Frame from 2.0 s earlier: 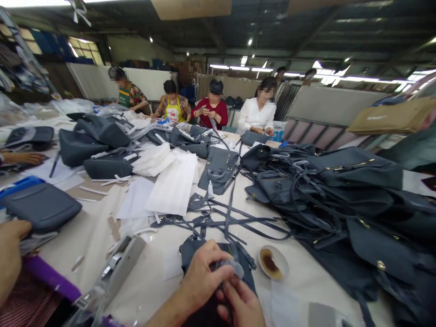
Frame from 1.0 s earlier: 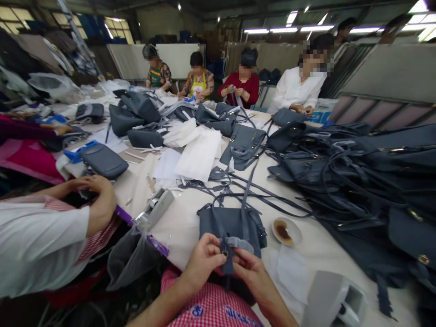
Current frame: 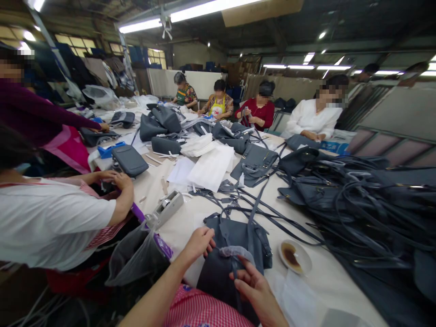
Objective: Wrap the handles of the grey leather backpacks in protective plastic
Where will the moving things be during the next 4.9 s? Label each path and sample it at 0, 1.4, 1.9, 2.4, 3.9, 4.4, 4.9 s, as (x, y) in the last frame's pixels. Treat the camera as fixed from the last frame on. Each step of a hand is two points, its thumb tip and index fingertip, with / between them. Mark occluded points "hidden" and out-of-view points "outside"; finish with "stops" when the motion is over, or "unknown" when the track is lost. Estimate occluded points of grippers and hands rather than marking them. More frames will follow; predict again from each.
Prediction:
grey leather backpack: (235, 257) (237, 250) (235, 254) (237, 251) (242, 256) (244, 257) (243, 252)
left hand: (213, 231)/(216, 239) (220, 262)/(217, 267) (201, 254)/(199, 261) (210, 262)/(212, 270) (232, 290)/(230, 281) (235, 279)/(235, 281) (240, 283)/(234, 277)
right hand: (234, 279)/(235, 256) (227, 258)/(230, 266) (225, 259)/(229, 268) (221, 261)/(226, 272) (233, 280)/(232, 274) (241, 284)/(236, 271) (241, 281)/(235, 268)

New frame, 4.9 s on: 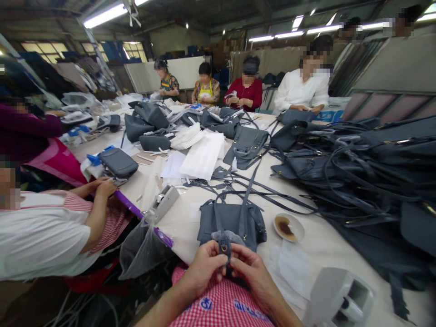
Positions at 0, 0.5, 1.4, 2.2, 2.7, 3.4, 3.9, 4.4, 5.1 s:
grey leather backpack: (230, 233) (231, 233) (233, 232) (234, 233) (234, 235) (246, 237) (239, 235) (237, 232) (233, 242)
translucent plastic sheet: (293, 267) (293, 267) (293, 267) (293, 267) (293, 267) (293, 267) (286, 274) (269, 281) (238, 294)
left hand: (228, 260)/(223, 256) (220, 258)/(227, 257) (226, 246)/(228, 253) (231, 260)/(228, 266) (250, 248)/(245, 245) (247, 242)/(240, 245) (249, 255)/(246, 258) (258, 272)/(250, 279) (236, 279)/(236, 277)
right hand: (228, 258)/(224, 248) (230, 263)/(227, 255) (235, 272)/(235, 272) (248, 294)/(239, 284) unknown

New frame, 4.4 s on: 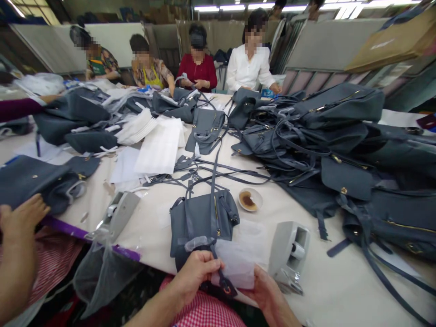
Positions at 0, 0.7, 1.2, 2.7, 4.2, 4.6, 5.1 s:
grey leather backpack: (202, 227) (201, 237) (203, 234) (201, 247) (197, 250) (197, 253) (196, 256)
translucent plastic sheet: (238, 261) (212, 285) (211, 287) (209, 305) (208, 317) (206, 310) (203, 308)
left hand: (225, 263)/(220, 270) (207, 275)/(208, 272) (210, 271)/(210, 252) (204, 302)/(199, 285) (202, 322)/(201, 326) outside/(192, 321) outside
right hand: (254, 269)/(237, 263) (208, 279)/(200, 278) (207, 290)/(207, 274) (201, 324)/(199, 307) (195, 282)/(204, 289) (196, 289)/(199, 279) (194, 287)/(198, 278)

